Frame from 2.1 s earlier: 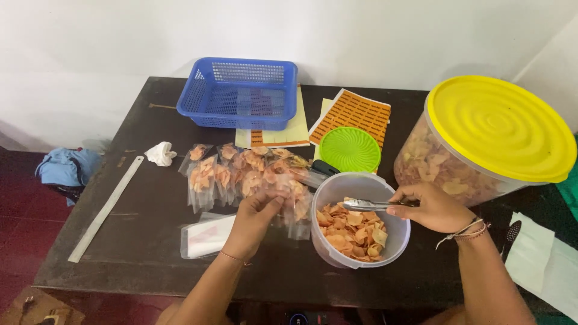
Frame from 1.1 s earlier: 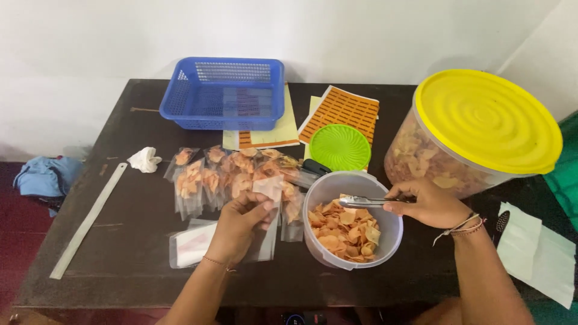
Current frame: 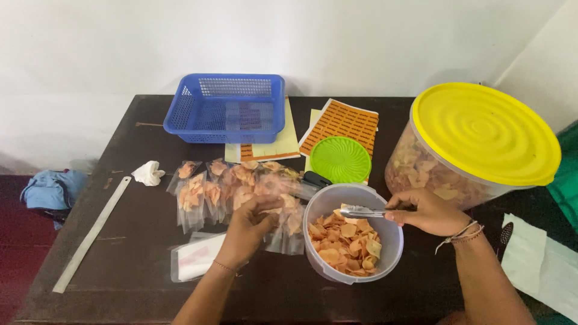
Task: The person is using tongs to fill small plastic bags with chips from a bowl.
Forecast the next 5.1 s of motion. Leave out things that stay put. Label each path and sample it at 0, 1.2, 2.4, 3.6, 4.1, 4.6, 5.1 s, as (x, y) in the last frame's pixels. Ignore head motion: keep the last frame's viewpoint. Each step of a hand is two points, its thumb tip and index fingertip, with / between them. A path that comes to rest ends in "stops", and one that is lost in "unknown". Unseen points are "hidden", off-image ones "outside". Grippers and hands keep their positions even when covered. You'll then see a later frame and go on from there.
metal tongs: (374, 212) (371, 215) (375, 212) (369, 215) (370, 220) (366, 223) (367, 225)
small clear plastic bag: (275, 208) (281, 217) (288, 225) (307, 225) (310, 228) (312, 229) (317, 232)
small bunch of orange chips: (348, 212) (347, 214) (345, 211) (341, 220) (342, 224) (339, 227) (335, 231)
left hand: (276, 217)/(277, 198) (293, 223)/(268, 218) (303, 237)/(292, 227) (296, 230)/(300, 230) (291, 229)/(301, 229) (298, 230)/(305, 230) (303, 240)/(313, 239)
right hand: (384, 212)/(384, 217) (385, 219)/(384, 221) (388, 216)/(382, 211) (382, 217)/(381, 218) (382, 220)/(382, 223) (377, 223)/(378, 227) (377, 227)/(380, 227)

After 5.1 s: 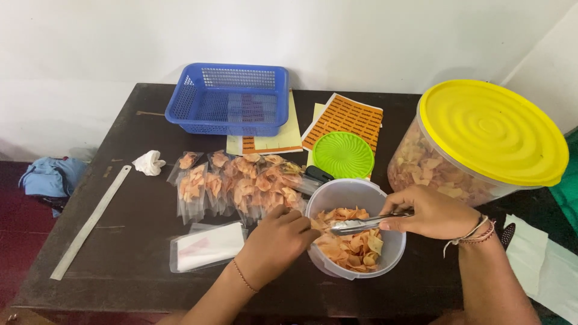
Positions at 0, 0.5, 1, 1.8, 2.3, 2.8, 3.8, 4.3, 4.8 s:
metal tongs: (368, 223) (368, 223) (366, 226) (360, 212) (362, 209) (368, 199) (334, 213) stops
small clear plastic bag: (318, 228) (322, 228) (330, 229) (329, 221) (325, 221) (268, 202) (261, 208) stops
small bunch of orange chips: (336, 227) (336, 228) (333, 229) hidden hidden hidden (260, 209) stops
left hand: (303, 235)/(314, 235) (308, 234)/(321, 232) (320, 239)/(329, 232) (332, 228)/(335, 199) (329, 230)/(330, 200) (270, 214)/(271, 193) (250, 188)/(268, 185) (249, 188)/(269, 185) (254, 186)/(271, 184)
right hand: (380, 225)/(382, 226) (382, 225)/(381, 224) (377, 225)/(378, 228) (367, 217)/(369, 215) (373, 216)/(373, 213) (370, 209)/(374, 196) (344, 218)/(349, 218) (343, 215)/(350, 208) (337, 218)/(350, 208)

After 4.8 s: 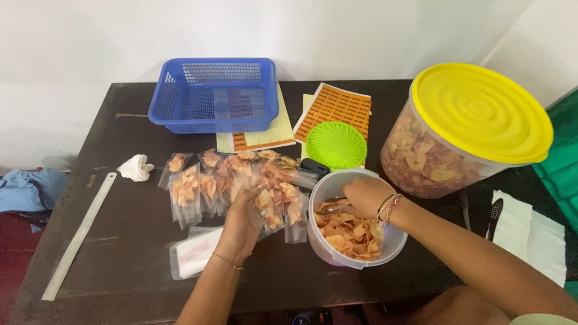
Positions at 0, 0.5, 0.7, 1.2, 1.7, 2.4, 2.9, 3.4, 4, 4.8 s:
metal tongs: (338, 204) (340, 199) (335, 203) (332, 206) (335, 205) (365, 195) (384, 179) (363, 181) (360, 181) (355, 183)
small clear plastic bag: (266, 204) (264, 204) (265, 205) (264, 203) (262, 202) (278, 207) (294, 219) stops
small bunch of orange chips: (266, 206) (266, 206) (265, 206) (265, 205) (262, 203) (279, 214) (292, 229) hidden hidden hidden
small bunch of orange chips: hidden hidden hidden hidden hidden (344, 209) (353, 197) (333, 206) stops
left hand: (256, 185)/(272, 181) (255, 188)/(266, 183) (256, 189)/(262, 181) (254, 189)/(261, 182) (254, 188)/(258, 182) (291, 210)/(282, 194) (308, 231)/(304, 215) (306, 228)/(299, 215) (304, 221)/(295, 211) (299, 221)/(296, 209)
right hand: (338, 209)/(350, 198) (342, 204)/(355, 196) (339, 206)/(354, 197) (336, 204)/(350, 199) (343, 208)/(353, 203) (372, 196)/(372, 191) (403, 181)/(396, 177) (376, 183)/(374, 179) (374, 183)/(372, 180) (367, 188)/(367, 179)

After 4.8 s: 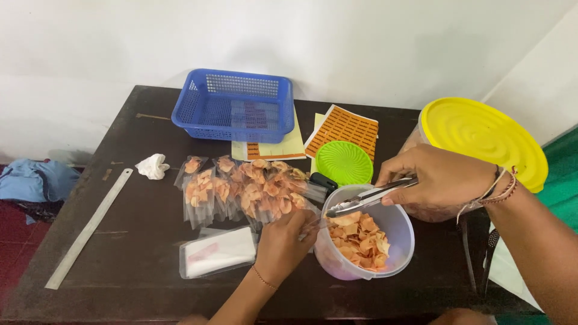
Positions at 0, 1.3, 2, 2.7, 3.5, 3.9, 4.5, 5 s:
metal tongs: (370, 196) (360, 200) (346, 210) (340, 210) (334, 214) (341, 216) (336, 219) (394, 177)
small clear plastic bag: (310, 225) (311, 227) (315, 237) (311, 236) (311, 251) (313, 255) (310, 257) (289, 228)
small bunch of orange chips: (344, 217) (337, 221) (328, 233) (308, 240) (304, 263) (307, 266) (305, 266) (282, 242)
left hand: (310, 230)/(309, 218) (308, 241)/(308, 227) (324, 251)/(320, 232) (324, 249)/(318, 230) (316, 240)/(325, 236) (317, 246)/(332, 231) (309, 246)/(329, 237) (286, 224)/(299, 227)
right hand: (382, 201)/(381, 193) (368, 206)/(370, 197) (356, 212)/(354, 203) (349, 213)/(351, 205) (342, 215)/(348, 207) (349, 219)/(351, 215) (343, 221)/(344, 216) (409, 186)/(404, 176)

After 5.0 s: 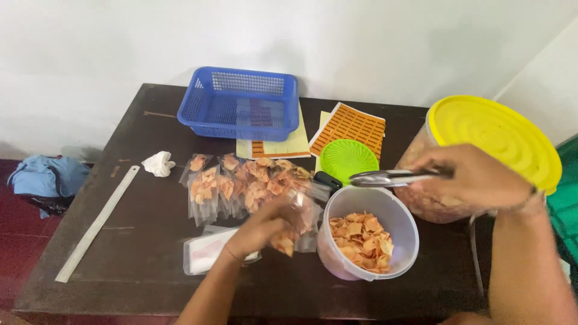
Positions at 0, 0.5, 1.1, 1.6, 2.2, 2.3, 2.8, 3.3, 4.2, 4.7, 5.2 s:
metal tongs: (397, 178) (417, 214) (412, 217) (407, 216) (404, 223) (399, 223) (363, 224) (362, 212) hidden hidden hidden
small clear plastic bag: (291, 227) (252, 195) (247, 203) (231, 174) (239, 173) (240, 170) (240, 161) stops
left hand: (288, 224)/(301, 226) (267, 195)/(270, 185) (247, 209)/(255, 204) (224, 176)/(230, 165) (237, 183)/(238, 158) (239, 182)/(235, 156) (241, 184)/(239, 171) (236, 245)/(229, 232) (237, 261)/(233, 236) (235, 254)/(233, 231) (235, 252)/(234, 231)
right hand: (413, 186)/(408, 177) (424, 231)/(423, 211) (418, 232)/(415, 215) (415, 231)/(411, 215) (410, 233)/(406, 222) (405, 235)/(404, 221) (377, 232)/(374, 218) (375, 226)/(370, 212) (381, 227)/(385, 227) (378, 226)/(381, 228) (371, 227)/(375, 229)

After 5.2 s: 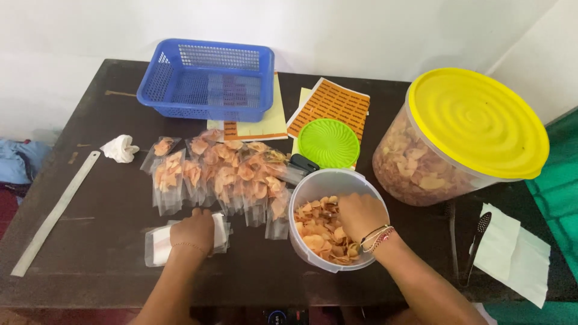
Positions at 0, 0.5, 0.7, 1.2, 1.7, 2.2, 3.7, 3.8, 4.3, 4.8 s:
small clear plastic bag: (218, 232) (218, 232) (218, 232) (218, 232) (218, 232) (218, 232) (199, 235) (202, 235) (219, 220) (242, 208)
left hand: (203, 241)/(203, 220) (202, 236)/(201, 221) (201, 241)/(199, 222) (199, 237)/(196, 219) (196, 236)/(192, 219) (191, 244)/(190, 223) (175, 232)/(180, 236) (176, 230)/(180, 235) (219, 220)/(216, 197) (221, 212)/(239, 203)
right hand: (344, 215)/(349, 216) (340, 212)/(349, 209) (339, 211)/(349, 205) (339, 215)/(346, 205) (344, 213)/(346, 207) (350, 211)/(354, 209) (352, 211)/(356, 210) (351, 214)/(356, 212) (340, 218)/(348, 209) (333, 219)/(339, 206)

